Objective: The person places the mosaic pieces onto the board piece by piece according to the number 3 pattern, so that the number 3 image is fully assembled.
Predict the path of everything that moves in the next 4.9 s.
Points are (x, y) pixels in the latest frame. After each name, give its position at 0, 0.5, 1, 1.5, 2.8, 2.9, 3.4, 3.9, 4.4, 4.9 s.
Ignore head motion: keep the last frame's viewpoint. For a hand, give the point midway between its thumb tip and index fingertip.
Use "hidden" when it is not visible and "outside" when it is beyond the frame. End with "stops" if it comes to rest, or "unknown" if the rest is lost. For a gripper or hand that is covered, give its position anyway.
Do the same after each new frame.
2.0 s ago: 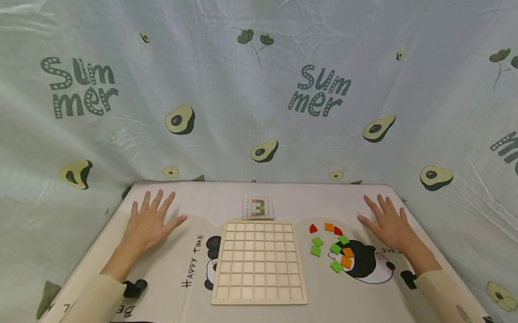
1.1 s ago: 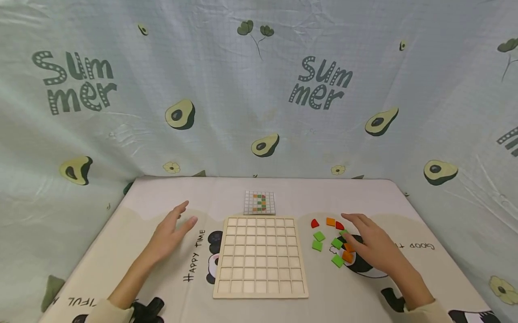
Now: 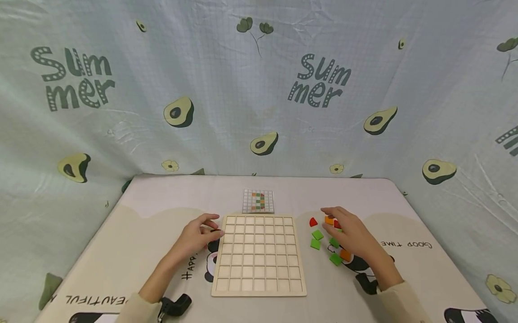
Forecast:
left hand: (218, 224) (221, 238) (221, 239) (220, 238) stops
right hand: (318, 218) (313, 214) (311, 214) (311, 216) (308, 218) (308, 219) (306, 222) stops

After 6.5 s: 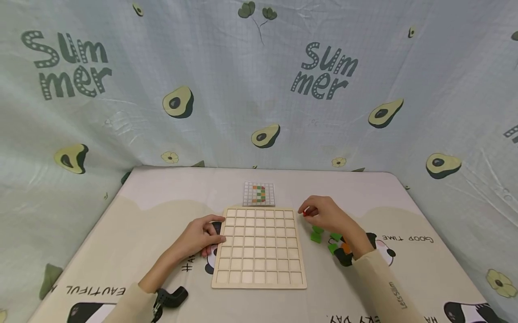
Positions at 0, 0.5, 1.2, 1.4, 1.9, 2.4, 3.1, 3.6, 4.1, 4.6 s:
red quarter-circle mosaic piece: (305, 213) (300, 214) (292, 214) (290, 214) (284, 214) (277, 215) (270, 218) stops
right hand: (299, 216) (293, 216) (286, 218) (285, 218) (280, 218) (271, 216) (264, 224) stops

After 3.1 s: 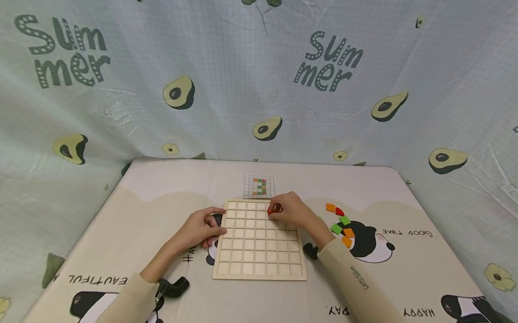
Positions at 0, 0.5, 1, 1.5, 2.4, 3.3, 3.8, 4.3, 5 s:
right hand: (265, 216) (266, 219) (266, 218) (265, 218) (273, 211) (327, 205) (341, 212) (342, 218) (342, 223)

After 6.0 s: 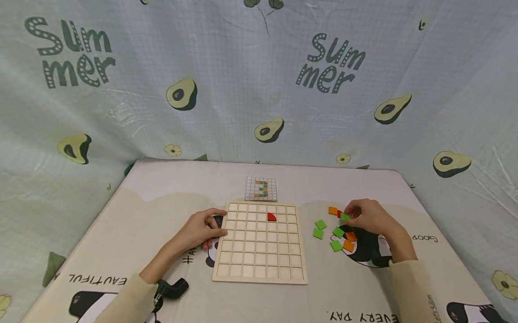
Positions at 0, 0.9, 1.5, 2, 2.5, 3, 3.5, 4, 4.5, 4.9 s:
green square mosaic piece: (345, 216) (329, 210) (316, 211) (295, 212) (279, 216) (272, 219) (272, 224) stops
right hand: (341, 220) (326, 213) (313, 214) (292, 214) (276, 220) (269, 221) (268, 226) stops

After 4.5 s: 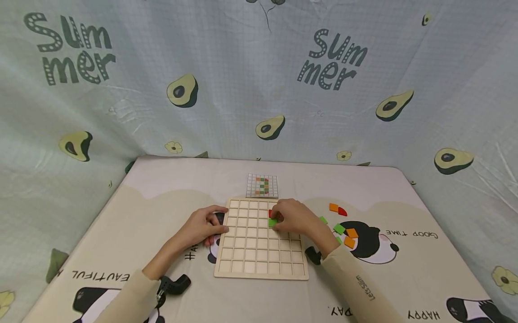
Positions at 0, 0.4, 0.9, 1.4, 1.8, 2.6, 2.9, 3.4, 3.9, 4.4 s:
right hand: (269, 224) (269, 225) (277, 218) (296, 212) (314, 210) (327, 214) (329, 217) (337, 212) (329, 211) (329, 212)

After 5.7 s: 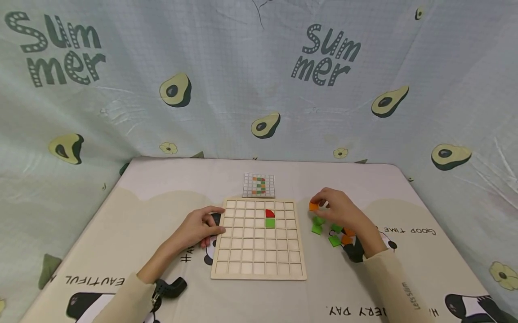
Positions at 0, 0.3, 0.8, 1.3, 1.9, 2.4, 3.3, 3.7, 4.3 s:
orange square mosaic piece: (313, 206) (306, 208) (290, 213) (273, 221) (270, 230) stops
right hand: (310, 209) (302, 211) (286, 215) (267, 223) (265, 231) (265, 233) (265, 234) (271, 224) (281, 213)

